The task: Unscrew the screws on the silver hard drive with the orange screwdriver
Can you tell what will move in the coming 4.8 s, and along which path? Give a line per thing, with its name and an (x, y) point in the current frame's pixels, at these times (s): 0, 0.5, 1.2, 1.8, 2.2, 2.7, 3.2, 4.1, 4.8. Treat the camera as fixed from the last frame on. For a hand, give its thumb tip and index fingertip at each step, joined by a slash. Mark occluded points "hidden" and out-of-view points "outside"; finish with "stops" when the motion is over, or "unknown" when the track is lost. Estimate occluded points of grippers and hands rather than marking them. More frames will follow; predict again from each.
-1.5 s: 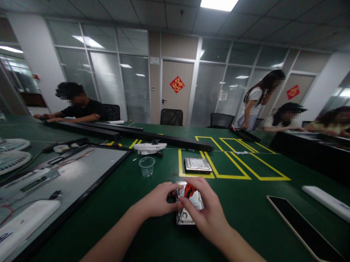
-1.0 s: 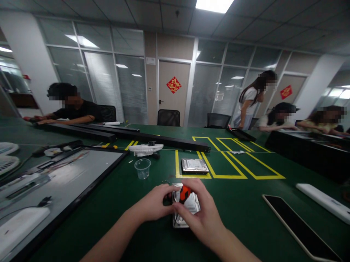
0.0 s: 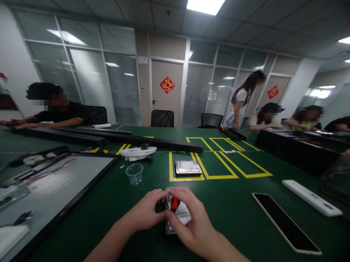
right hand: (171, 215)/(167, 193) (176, 214)/(174, 188) (170, 217)/(169, 193) (170, 214)/(169, 191) (173, 214)/(172, 189) (177, 212)/(175, 187) (174, 215)/(171, 192) (174, 213)/(167, 191) (174, 213)/(171, 190)

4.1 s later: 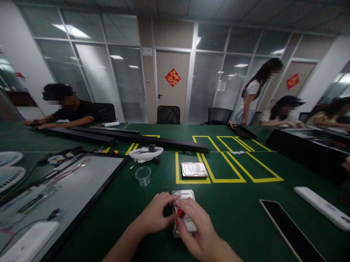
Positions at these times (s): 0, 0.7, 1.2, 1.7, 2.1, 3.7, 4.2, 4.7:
orange and black screwdriver: (180, 214) (180, 215) (180, 216) (185, 213) (195, 197) (211, 219) stops
left hand: (175, 216)/(181, 199) (176, 217)/(181, 200) (177, 216)/(182, 200) (176, 215)/(181, 200) (174, 204)/(179, 196) (168, 194)/(168, 190) stops
right hand: (181, 223)/(175, 204) (180, 223)/(178, 204) (177, 225)/(175, 208) (187, 219)/(182, 202) (200, 194)/(200, 183) (277, 221)/(294, 216) (283, 216)/(299, 220) unknown

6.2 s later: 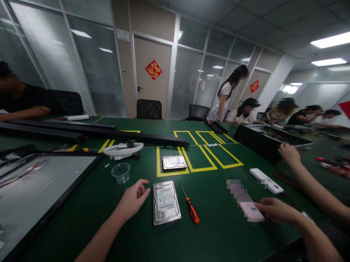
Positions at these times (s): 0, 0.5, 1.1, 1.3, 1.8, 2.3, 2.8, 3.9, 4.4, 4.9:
right hand: (250, 204)/(258, 211) (249, 206)/(257, 211) (251, 206)/(256, 211) (251, 206)/(256, 211) (251, 207)/(255, 210) (251, 207)/(255, 210) (249, 203)/(255, 210) (243, 192)/(245, 192) (241, 190)/(242, 190) unknown

